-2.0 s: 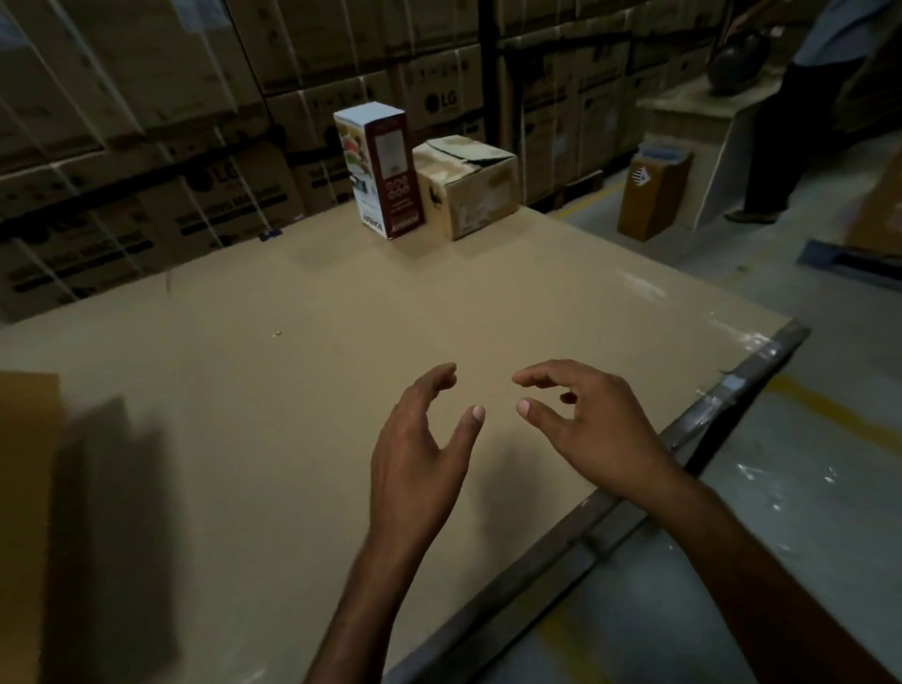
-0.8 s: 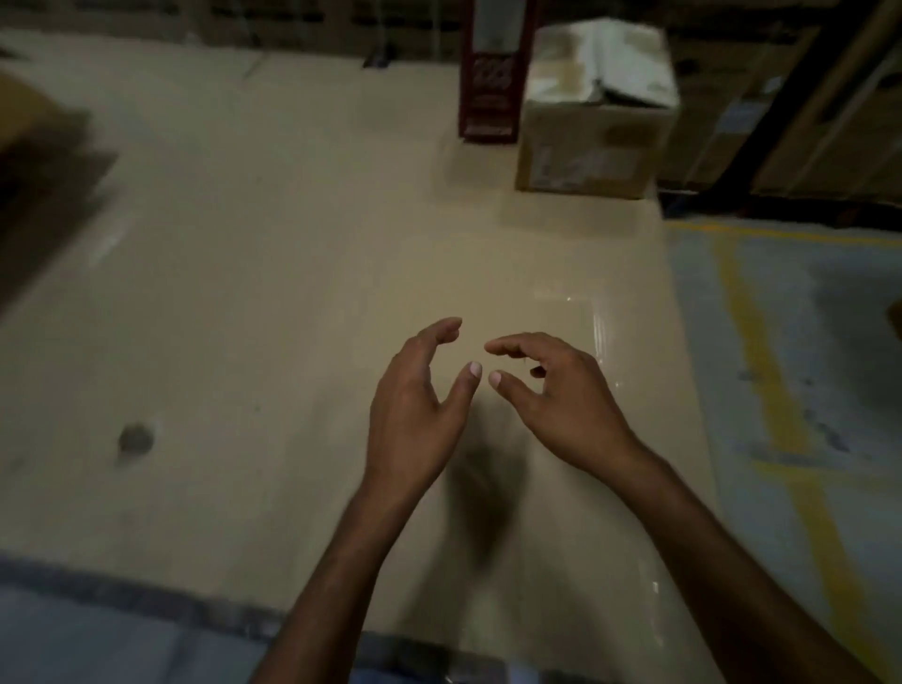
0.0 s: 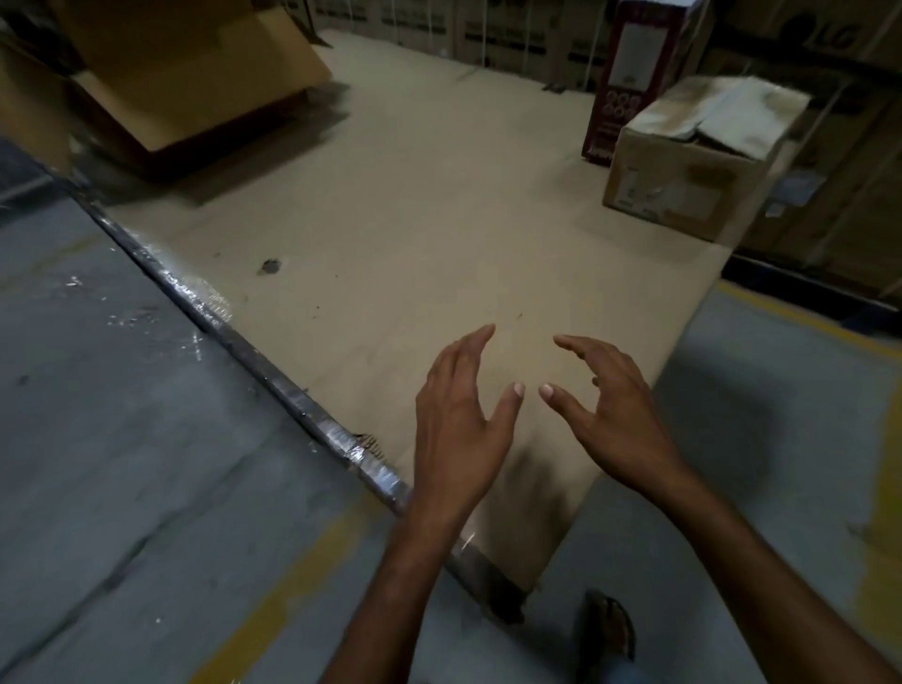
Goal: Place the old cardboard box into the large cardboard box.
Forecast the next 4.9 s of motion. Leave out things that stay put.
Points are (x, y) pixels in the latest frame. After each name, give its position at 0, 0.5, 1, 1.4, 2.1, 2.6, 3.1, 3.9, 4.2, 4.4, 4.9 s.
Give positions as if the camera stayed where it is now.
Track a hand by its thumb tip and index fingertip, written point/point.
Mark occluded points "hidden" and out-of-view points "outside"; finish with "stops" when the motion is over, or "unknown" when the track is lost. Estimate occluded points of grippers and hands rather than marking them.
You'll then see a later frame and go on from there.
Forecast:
old worn cardboard box with tape marks: (700, 155) (700, 155) (700, 155) (703, 144) (700, 200) (608, 295) (175, 433) outside outside outside outside
left hand: (524, 378)/(498, 321) (726, 245)/(701, 211) (707, 103)/(670, 102) (669, 113)/(640, 119) (722, 179)/(663, 190) (609, 360)/(549, 340) (80, 596)/outside outside outside outside outside
right hand: (551, 380)/(562, 334) (738, 246)/(733, 223) (766, 123)/(790, 117) (734, 133)/(780, 117) (789, 179)/(805, 153) (711, 292)/(697, 228) (263, 469)/(286, 325) outside/(7, 139) outside outside outside

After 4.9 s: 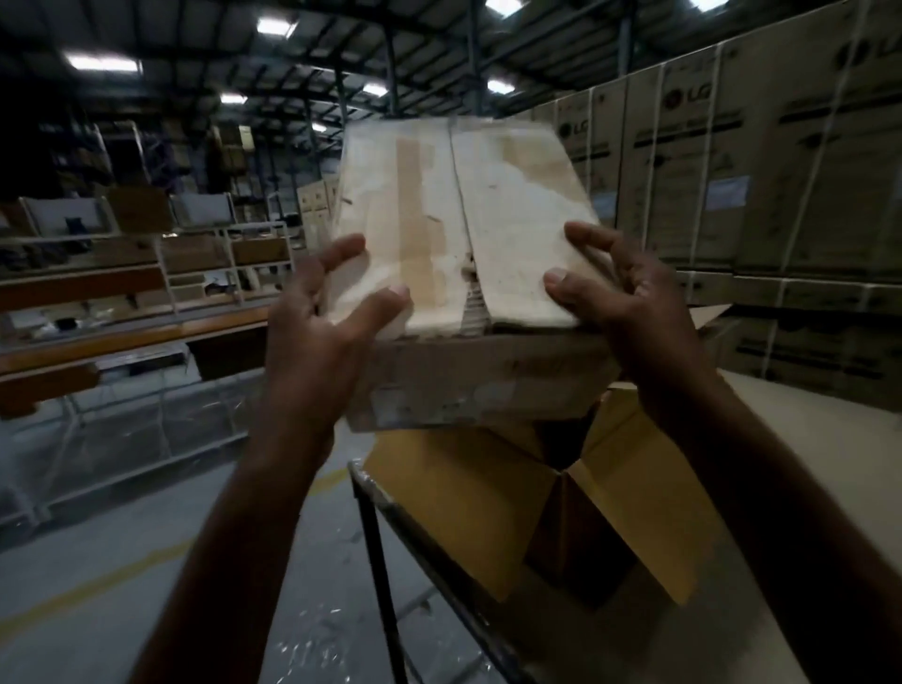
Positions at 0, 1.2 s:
old worn cardboard box with tape marks: (465, 275) (522, 270)
left hand: (400, 286)/(364, 237) (492, 242)/(498, 236)
right hand: (553, 275)/(568, 224) (543, 243)/(557, 236)

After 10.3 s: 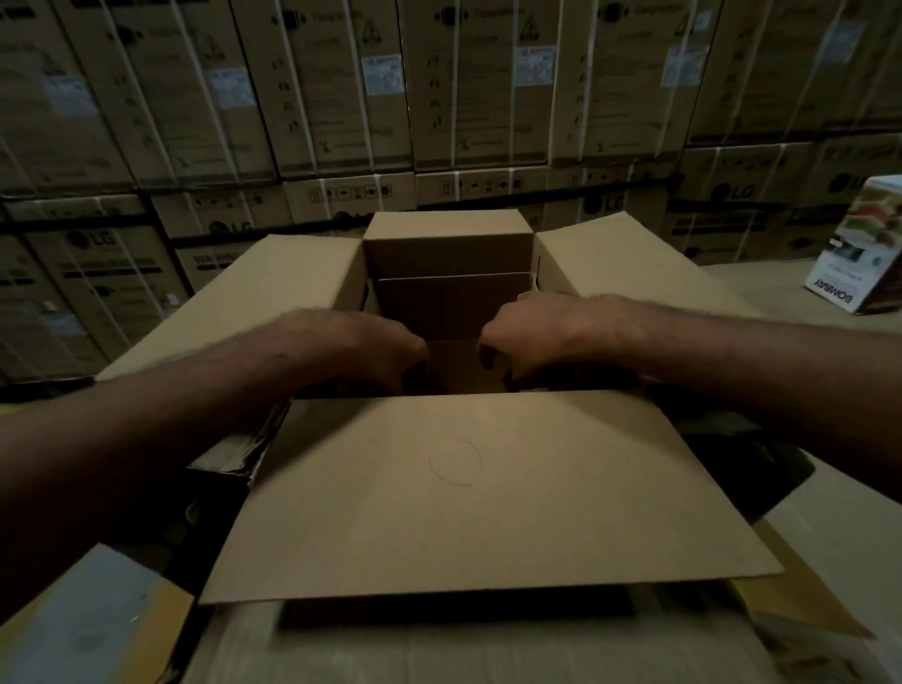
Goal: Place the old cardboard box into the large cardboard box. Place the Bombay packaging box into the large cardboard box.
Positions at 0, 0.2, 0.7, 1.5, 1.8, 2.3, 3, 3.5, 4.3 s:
left hand: (414, 396)/(429, 375) (435, 363)/(446, 339) (538, 342)/(521, 290) outside outside outside outside outside outside
right hand: (504, 385)/(484, 359) (495, 364)/(479, 337) (565, 329)/(557, 287) outside outside outside outside outside outside

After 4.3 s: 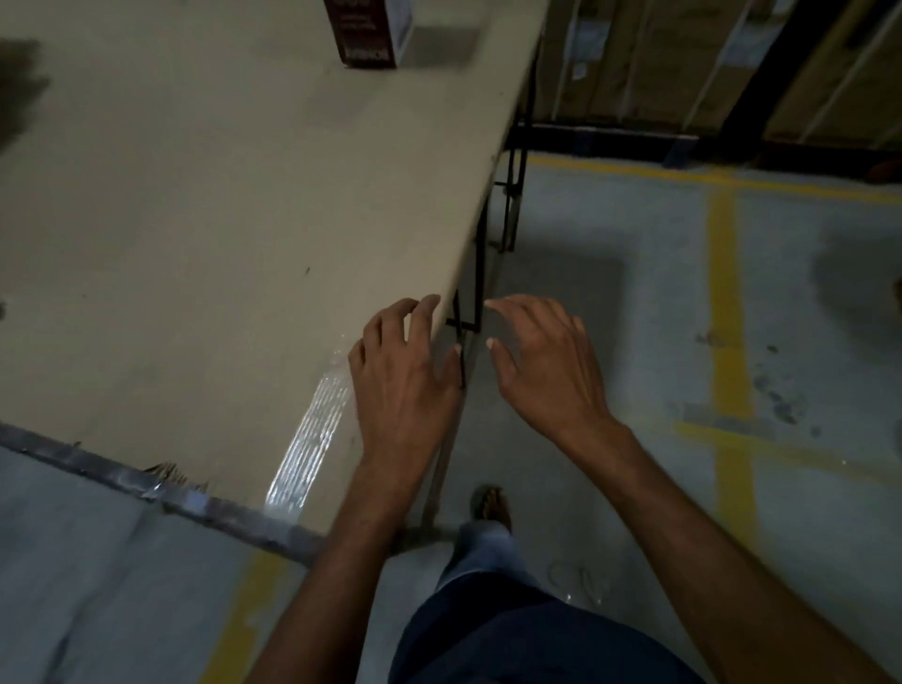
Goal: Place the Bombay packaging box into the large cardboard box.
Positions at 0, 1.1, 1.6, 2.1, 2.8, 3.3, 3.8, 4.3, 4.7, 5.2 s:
red and white Bombay packaging box: (369, 28) (369, 28) outside outside (386, 55) (387, 81) (376, 39) (327, 28) (255, 48) (96, 179)
left hand: (451, 346)/(430, 299) outside outside outside outside outside outside outside outside (182, 168)/(98, 131)
right hand: (498, 345)/(496, 305) outside outside outside outside outside outside outside outside (246, 51)/outside

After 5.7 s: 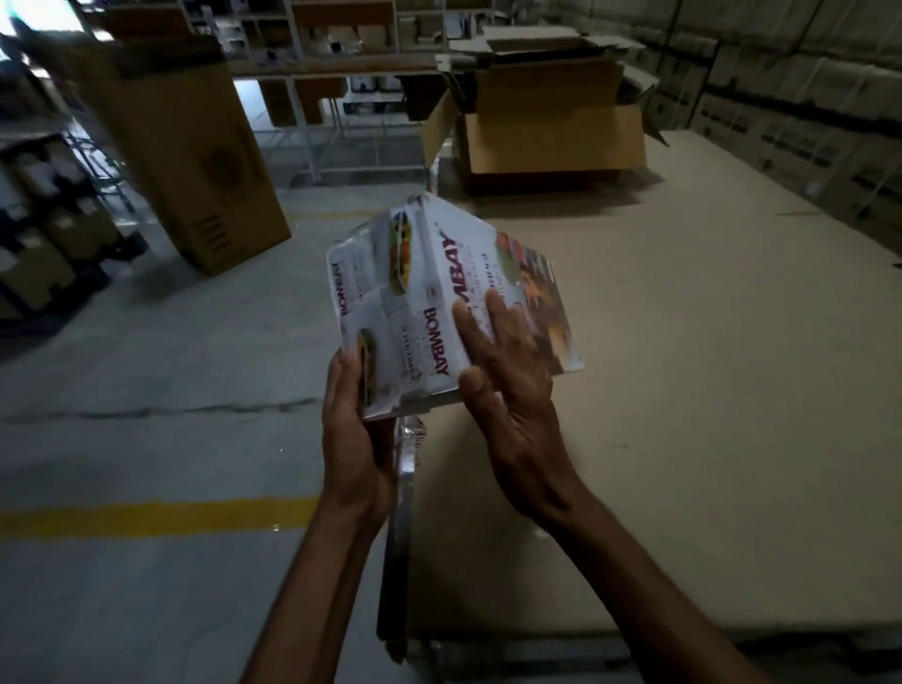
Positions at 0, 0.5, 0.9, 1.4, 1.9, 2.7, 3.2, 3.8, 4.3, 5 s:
red and white Bombay packaging box: (444, 303) (340, 211) (262, 233) (287, 147) (307, 87) outside outside outside (518, 39) (526, 58)
left hand: (359, 349)/(375, 322) (296, 262)/(301, 224) (228, 286)/(235, 225) (266, 175)/(272, 145) (288, 63)/(301, 60) outside outside outside (517, 29)/(515, 37) (523, 45)/(528, 54)
right hand: (467, 361)/(471, 298) (370, 262)/(401, 217) (276, 288)/(303, 232) (291, 171)/(323, 141) (325, 74)/(331, 69) outside outside outside (523, 32)/(526, 40) (530, 50)/(541, 58)

